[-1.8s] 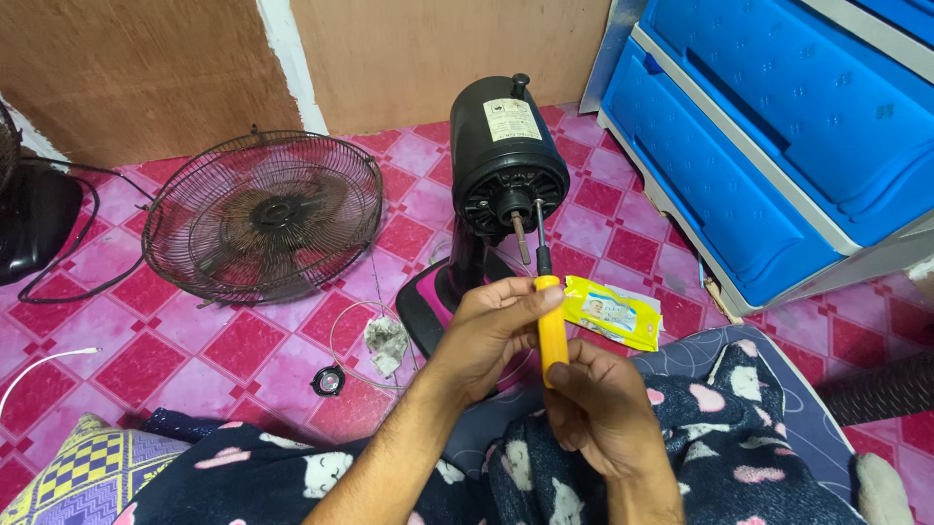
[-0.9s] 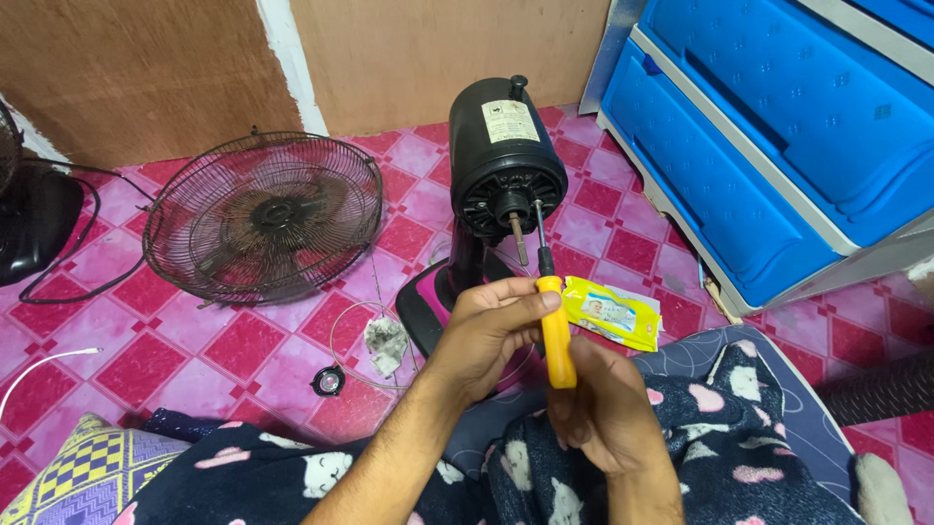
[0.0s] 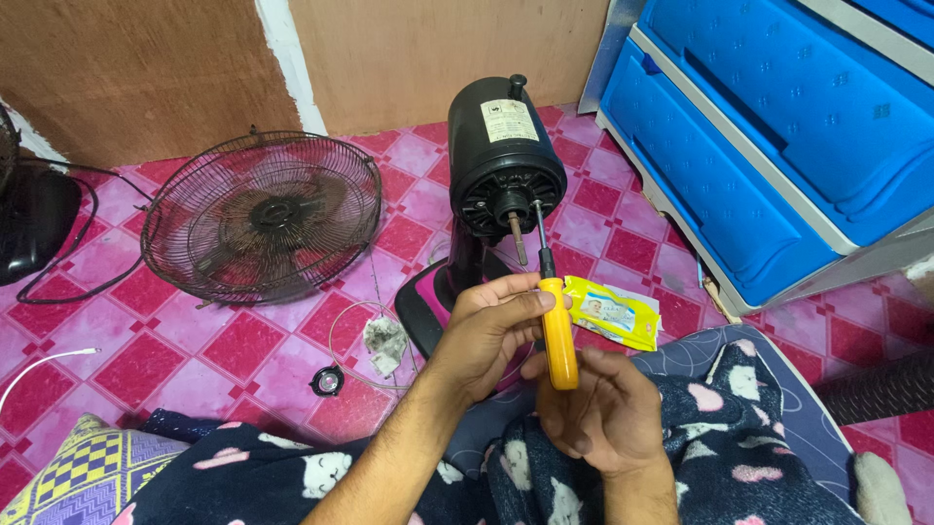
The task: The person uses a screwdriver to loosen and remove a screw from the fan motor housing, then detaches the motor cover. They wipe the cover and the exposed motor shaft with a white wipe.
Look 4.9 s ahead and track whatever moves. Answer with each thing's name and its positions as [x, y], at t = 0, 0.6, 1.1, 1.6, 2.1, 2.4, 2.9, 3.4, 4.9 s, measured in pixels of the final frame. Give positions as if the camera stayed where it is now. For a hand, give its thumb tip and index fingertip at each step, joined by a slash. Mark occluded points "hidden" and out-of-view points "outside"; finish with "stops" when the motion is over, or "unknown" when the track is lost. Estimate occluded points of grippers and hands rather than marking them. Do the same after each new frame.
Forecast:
left hand: [544, 296]/[560, 285] [541, 296]/[548, 275] [529, 282]/[552, 283] [533, 296]/[549, 275] [542, 294]/[543, 279] [537, 293]/[546, 278] [544, 292]/[544, 275] [547, 289]/[557, 287] [527, 287]/[545, 274]
right hand: [597, 348]/[531, 366] [594, 342]/[556, 353] [569, 353]/[560, 374] [579, 343]/[525, 363] [561, 345]/[550, 368] [586, 343]/[530, 363] [580, 343]/[536, 359] [546, 357]/[535, 365] [569, 352]/[536, 359]

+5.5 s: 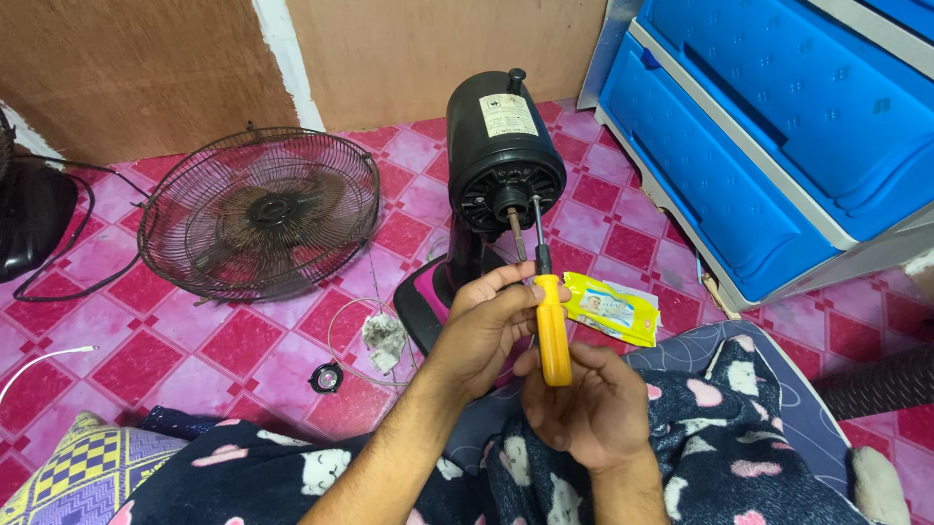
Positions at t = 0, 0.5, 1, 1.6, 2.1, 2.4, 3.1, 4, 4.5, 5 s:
left hand: [531, 290]/[539, 265] [548, 292]/[544, 276] [527, 285]/[541, 270] [540, 291]/[539, 267] [541, 285]/[558, 284] [542, 293]/[541, 270] [548, 296]/[554, 280] [534, 294]/[542, 273] [553, 284]/[555, 278] [540, 285]/[561, 265]
right hand: [584, 339]/[520, 361] [555, 343]/[539, 342] [575, 344]/[533, 360] [582, 327]/[546, 349] [564, 351]/[550, 365] [592, 334]/[543, 355] [584, 335]/[552, 350] [578, 334]/[523, 337] [556, 310]/[536, 315] [572, 347]/[529, 272]

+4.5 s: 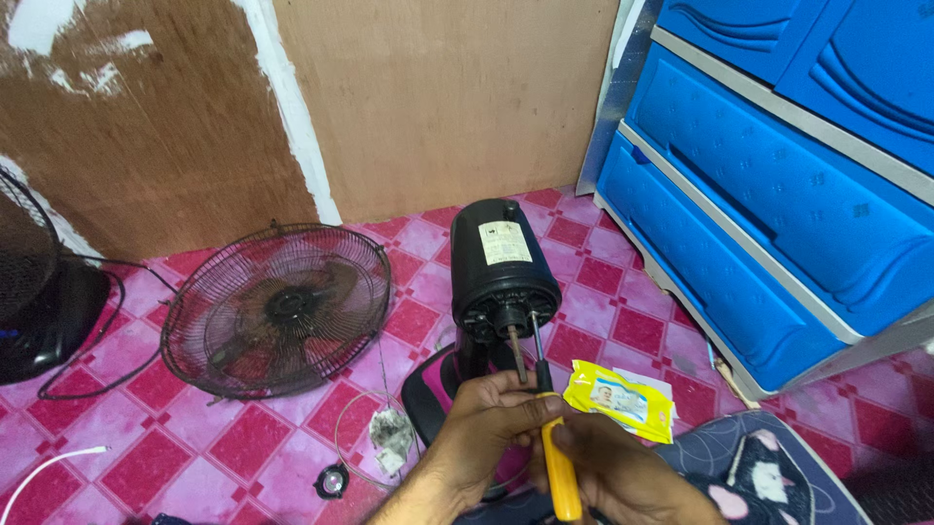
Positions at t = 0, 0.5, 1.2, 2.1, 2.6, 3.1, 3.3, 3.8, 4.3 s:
left hand: [550, 404]/[553, 395] [537, 408]/[557, 384] [533, 400]/[537, 373] [530, 398]/[538, 372] [537, 402]/[535, 379] [540, 399]/[539, 379] [537, 400]/[536, 375] [546, 407]/[540, 380] [533, 395]/[539, 374]
right hand: [556, 425]/[536, 426] [570, 480]/[527, 392] [582, 464]/[526, 461] [570, 489]/[529, 466] [565, 478]/[525, 463] [566, 490]/[525, 457] [571, 433]/[533, 430] [563, 477]/[529, 434] [566, 489]/[528, 466]

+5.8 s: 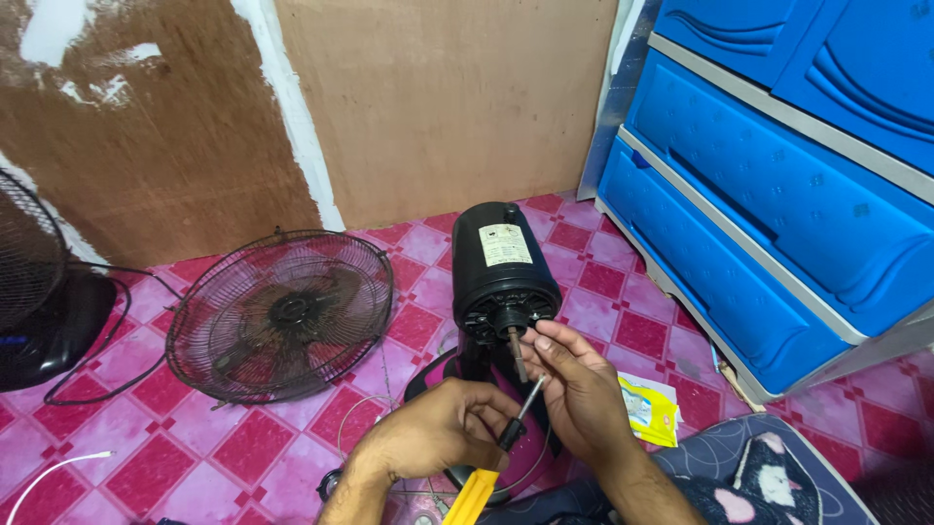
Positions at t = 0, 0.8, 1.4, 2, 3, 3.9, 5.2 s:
yellow-handled screwdriver: [496, 459] [483, 466] [490, 465] [486, 465] [453, 450] [490, 475] [492, 412]
left hand: [499, 469]/[521, 426] [489, 479]/[508, 429] [494, 482]/[517, 433] [494, 484]/[516, 432] [460, 466]/[481, 405] [489, 468]/[501, 390] [483, 388]/[493, 332]
right hand: [551, 342]/[540, 324] [550, 318]/[536, 328] [536, 330]/[547, 322] [529, 325]/[545, 316] [378, 477]/[376, 469] [488, 481]/[469, 465] [504, 447]/[505, 474]

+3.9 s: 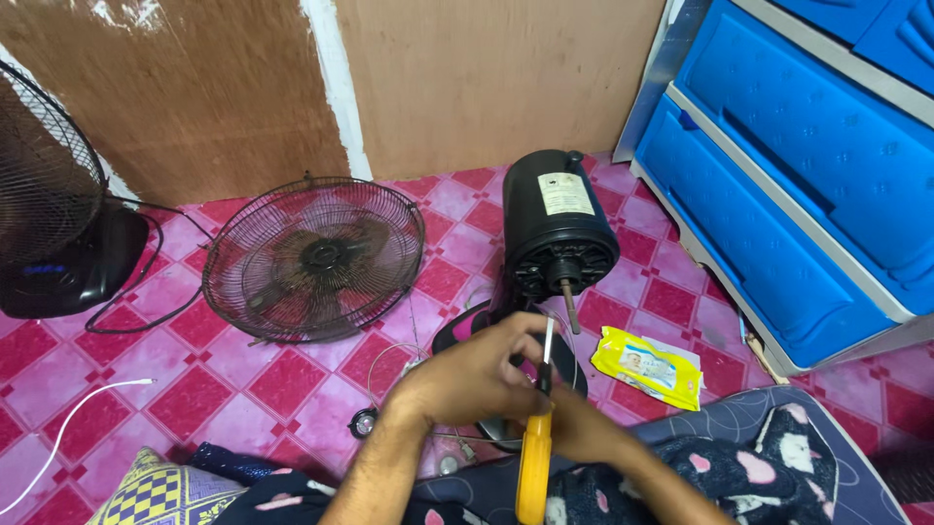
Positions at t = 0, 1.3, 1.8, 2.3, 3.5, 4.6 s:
yellow-handled screwdriver: [540, 417] [544, 358] [523, 353] [517, 350] [521, 350] [537, 357]
left hand: [541, 410]/[552, 338] [541, 333]/[547, 279] [540, 350]/[524, 371] [531, 352]/[507, 354] [538, 323]/[505, 374] [537, 323]/[563, 351]
right hand: [523, 425]/[504, 410] [554, 392]/[552, 418] [547, 368]/[531, 402] [569, 314]/[545, 336] [564, 310]/[555, 336] [574, 313]/[571, 337]

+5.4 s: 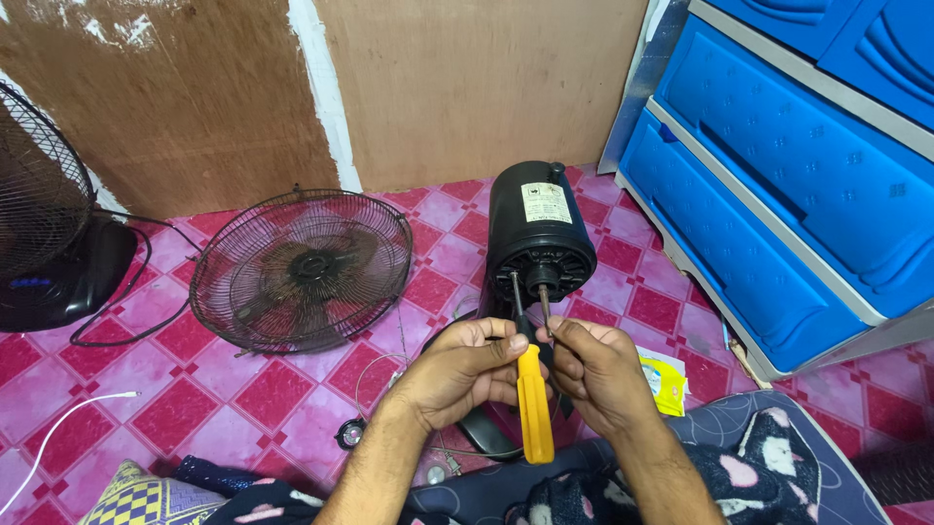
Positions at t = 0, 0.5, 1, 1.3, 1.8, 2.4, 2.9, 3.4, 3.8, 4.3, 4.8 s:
yellow-handled screwdriver: [528, 366] [530, 366] [529, 365] [521, 363] [510, 361] [500, 359] stops
left hand: [517, 336]/[525, 339] [519, 336]/[530, 339] [519, 336]/[533, 338] [511, 332]/[526, 331] [501, 322]/[516, 331] [493, 316]/[500, 309] [494, 318]/[504, 309] [526, 337]/[498, 306] [496, 319]/[491, 301] [500, 318]/[494, 302] [502, 313]/[518, 301]
right hand: [562, 320]/[547, 335] [564, 317]/[554, 333] [563, 319]/[550, 337] [565, 323]/[549, 369] [511, 405]/[502, 428] [527, 400]/[478, 424] [497, 402]/[470, 392] [500, 382]/[476, 396] [488, 425]/[459, 408] [514, 369]/[481, 394] [554, 331]/[536, 346]

